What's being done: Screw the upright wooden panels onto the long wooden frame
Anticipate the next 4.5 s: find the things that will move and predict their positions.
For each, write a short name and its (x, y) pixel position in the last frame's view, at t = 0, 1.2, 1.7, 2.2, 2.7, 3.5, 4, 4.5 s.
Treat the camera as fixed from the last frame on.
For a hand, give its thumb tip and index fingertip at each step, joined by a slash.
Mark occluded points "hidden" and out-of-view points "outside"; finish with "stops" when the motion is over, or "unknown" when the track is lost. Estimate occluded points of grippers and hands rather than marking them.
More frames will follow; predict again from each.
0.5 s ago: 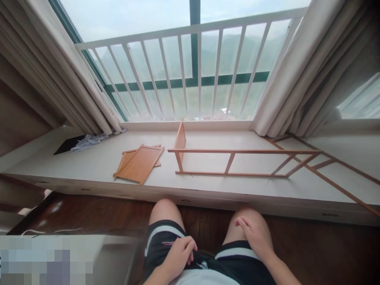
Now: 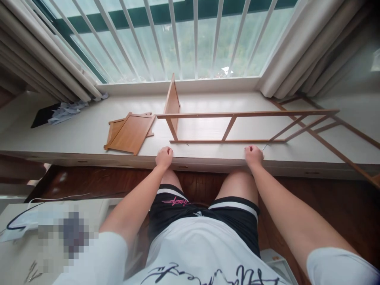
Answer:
wooden shelf panel: (131, 133) (131, 133) (131, 133) (131, 133) (131, 133) (131, 133) (131, 133) (129, 146)
left hand: (171, 152)/(173, 153) (174, 142)/(171, 140) stops
right hand: (250, 148)/(248, 151) (242, 148)/(244, 152) (242, 148)/(243, 151) (242, 147)/(242, 151) (241, 147)/(242, 151) (242, 147)/(245, 141) (242, 147)/(245, 141) unknown

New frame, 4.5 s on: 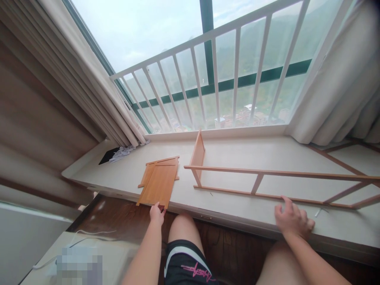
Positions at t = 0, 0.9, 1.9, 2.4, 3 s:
wooden shelf panel: (159, 184) (157, 192) (212, 248) (224, 244) (231, 245)
left hand: (160, 202)/(161, 202) (158, 214)/(155, 210) (172, 256)/(179, 243) (182, 243)/(189, 236) (185, 241)/(192, 229)

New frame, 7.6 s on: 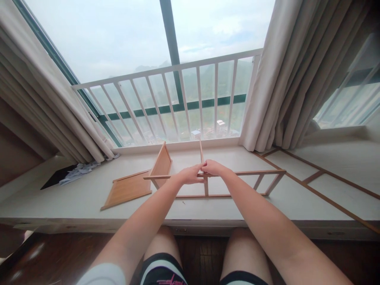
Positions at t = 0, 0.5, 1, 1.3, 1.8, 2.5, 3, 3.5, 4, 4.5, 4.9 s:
wooden shelf panel: (202, 158) (201, 164) (200, 163) (198, 161) (196, 168) (198, 165) (200, 162) stops
small metal screw: (183, 202) (183, 202) hidden hidden hidden hidden (186, 203) (198, 201) (202, 179) stops
right hand: (202, 171)/(204, 173) (206, 167)/(210, 164) (187, 206)/(185, 201) (186, 207)/(186, 207) (190, 210)/(191, 211) (184, 210)/(183, 209) (188, 204)/(185, 204) (200, 203)/(197, 201) (205, 182)/(203, 180) (204, 179)/(208, 179) (205, 178)/(209, 182)

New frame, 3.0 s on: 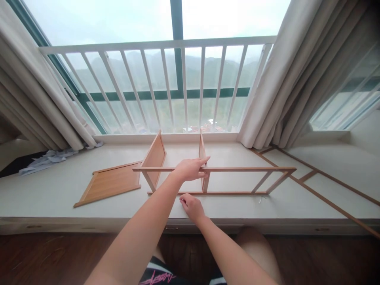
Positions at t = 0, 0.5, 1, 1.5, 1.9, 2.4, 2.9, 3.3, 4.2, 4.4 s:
small metal screw: (181, 199) (197, 198) (205, 173) (205, 172) (206, 172) (209, 170) hidden hidden hidden hidden
silver hex key: (260, 199) (260, 199) (260, 199) (260, 199) (260, 199) (260, 199) (263, 202) (259, 204) (223, 194) (216, 183)
right hand: (183, 201)/(180, 201) (199, 200)/(195, 198) (209, 176)/(205, 174) (207, 173)/(210, 173) (208, 172)/(212, 176) (216, 178)/(217, 181) (265, 204)/(260, 195) (262, 204)/(260, 202) (225, 197)/(221, 191) (219, 189)/(215, 184)

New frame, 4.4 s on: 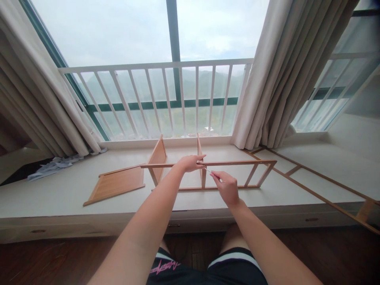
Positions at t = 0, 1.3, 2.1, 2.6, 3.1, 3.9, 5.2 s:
silver hex key: (210, 172) (206, 169) (204, 169) stops
right hand: (213, 176)/(210, 173) (207, 173)/(207, 173) (203, 176)/(201, 177) (204, 177)/(201, 179) (205, 176)/(204, 179) (205, 174)/(204, 177) (206, 170)/(202, 170)

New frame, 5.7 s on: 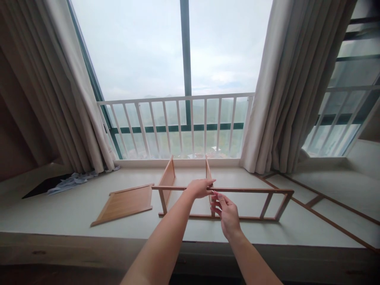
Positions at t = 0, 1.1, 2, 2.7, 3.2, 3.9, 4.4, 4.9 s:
right hand: (219, 194)/(214, 194) (217, 199)/(214, 201) (214, 199)/(213, 202) (217, 197)/(215, 194) (212, 201)/(208, 202) (215, 202)/(213, 208) (214, 200)/(214, 207) (213, 199)/(213, 207)

